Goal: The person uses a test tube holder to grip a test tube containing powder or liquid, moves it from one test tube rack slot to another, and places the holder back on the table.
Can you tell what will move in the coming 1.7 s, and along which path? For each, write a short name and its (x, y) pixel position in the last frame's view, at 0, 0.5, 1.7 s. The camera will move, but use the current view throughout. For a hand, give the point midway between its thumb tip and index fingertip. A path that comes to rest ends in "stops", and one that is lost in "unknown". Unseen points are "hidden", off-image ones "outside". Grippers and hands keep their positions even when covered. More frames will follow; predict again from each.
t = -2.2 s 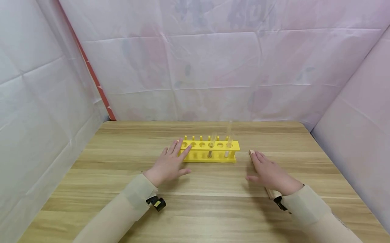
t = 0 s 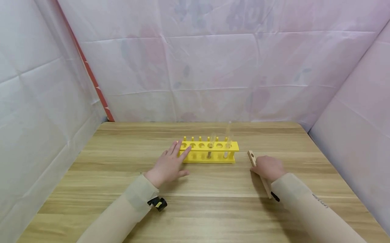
right hand: (264, 173) (266, 173) (274, 172)

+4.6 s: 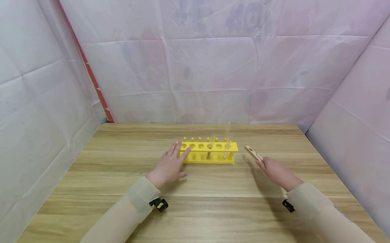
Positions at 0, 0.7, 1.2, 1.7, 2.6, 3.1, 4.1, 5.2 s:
wooden test tube holder: (258, 157) (259, 155) (259, 153) (258, 152) (259, 151) (259, 150) (260, 149) (257, 148)

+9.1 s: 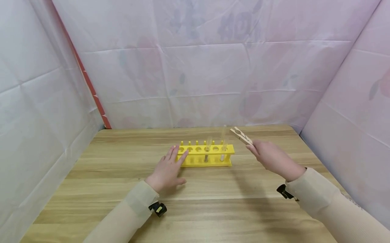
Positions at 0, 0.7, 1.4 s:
wooden test tube holder: (247, 140) (243, 141) (235, 141)
right hand: (258, 151) (254, 153) (247, 152)

